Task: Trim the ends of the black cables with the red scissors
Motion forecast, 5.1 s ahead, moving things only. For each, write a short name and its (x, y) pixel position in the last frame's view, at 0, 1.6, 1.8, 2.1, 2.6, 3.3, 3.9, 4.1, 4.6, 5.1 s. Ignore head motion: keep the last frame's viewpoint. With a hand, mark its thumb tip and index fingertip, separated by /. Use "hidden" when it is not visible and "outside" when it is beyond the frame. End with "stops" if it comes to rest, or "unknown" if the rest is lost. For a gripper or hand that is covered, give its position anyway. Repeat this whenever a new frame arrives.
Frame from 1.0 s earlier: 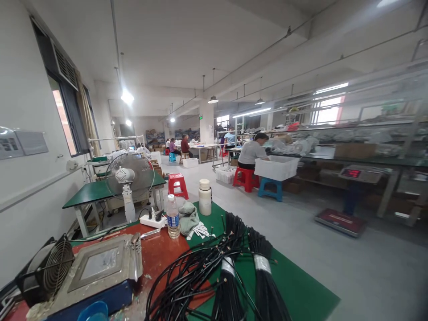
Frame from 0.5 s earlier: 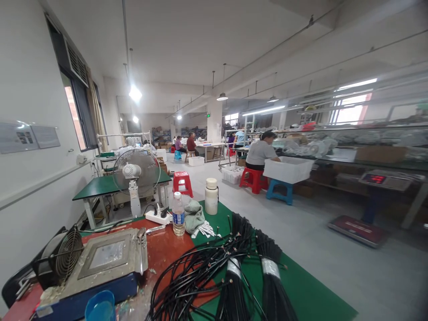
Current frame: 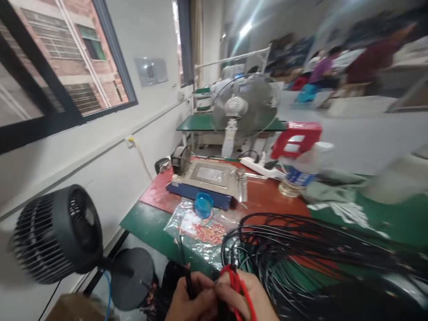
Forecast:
red-handled scissors: (235, 287) hidden hidden hidden (225, 272) (216, 262) (214, 261) (212, 266) (213, 265) (215, 261)
small bunch of black cables: (189, 284) (183, 265) (184, 263) (184, 257) (188, 256) (184, 265) (187, 265) stops
left hand: (212, 289)/(211, 295) (201, 264)/(204, 270) (199, 264)/(203, 270) (200, 259)/(203, 265) (202, 259)/(204, 259) (200, 266)/(204, 278) (201, 270)/(207, 283) (199, 269)/(206, 284) (201, 271)/(208, 281) (200, 271)/(207, 279)

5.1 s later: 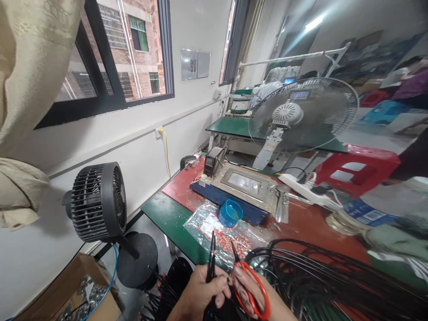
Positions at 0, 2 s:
red-handled scissors: (243, 272) (271, 247)
small bunch of black cables: (211, 266) (194, 259)
left hand: (226, 276)/(230, 287) (203, 255)/(211, 258)
right hand: (234, 266)/(238, 290) (248, 239)/(247, 231)

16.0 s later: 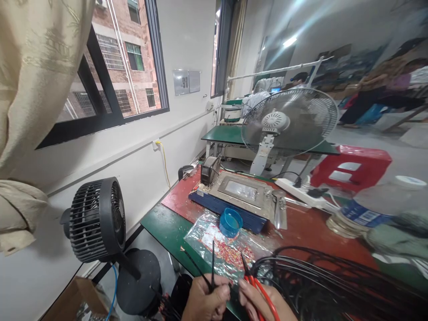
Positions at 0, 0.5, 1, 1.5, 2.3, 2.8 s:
red-handled scissors: (253, 285) (250, 290) (247, 291) (245, 288) stops
small bunch of black cables: (211, 283) (212, 287) (216, 289) (217, 289) (214, 284) (213, 284)
left hand: (227, 285)/(228, 287) (230, 287)/(229, 298) (230, 288)/(230, 299) (230, 287)/(231, 299) (224, 283)/(227, 287) (223, 283)/(225, 286)
right hand: (239, 277)/(242, 307) (232, 287)/(239, 309) (234, 284)/(237, 315) (235, 281)/(241, 315) (233, 280)/(236, 313) (230, 282)/(234, 314)

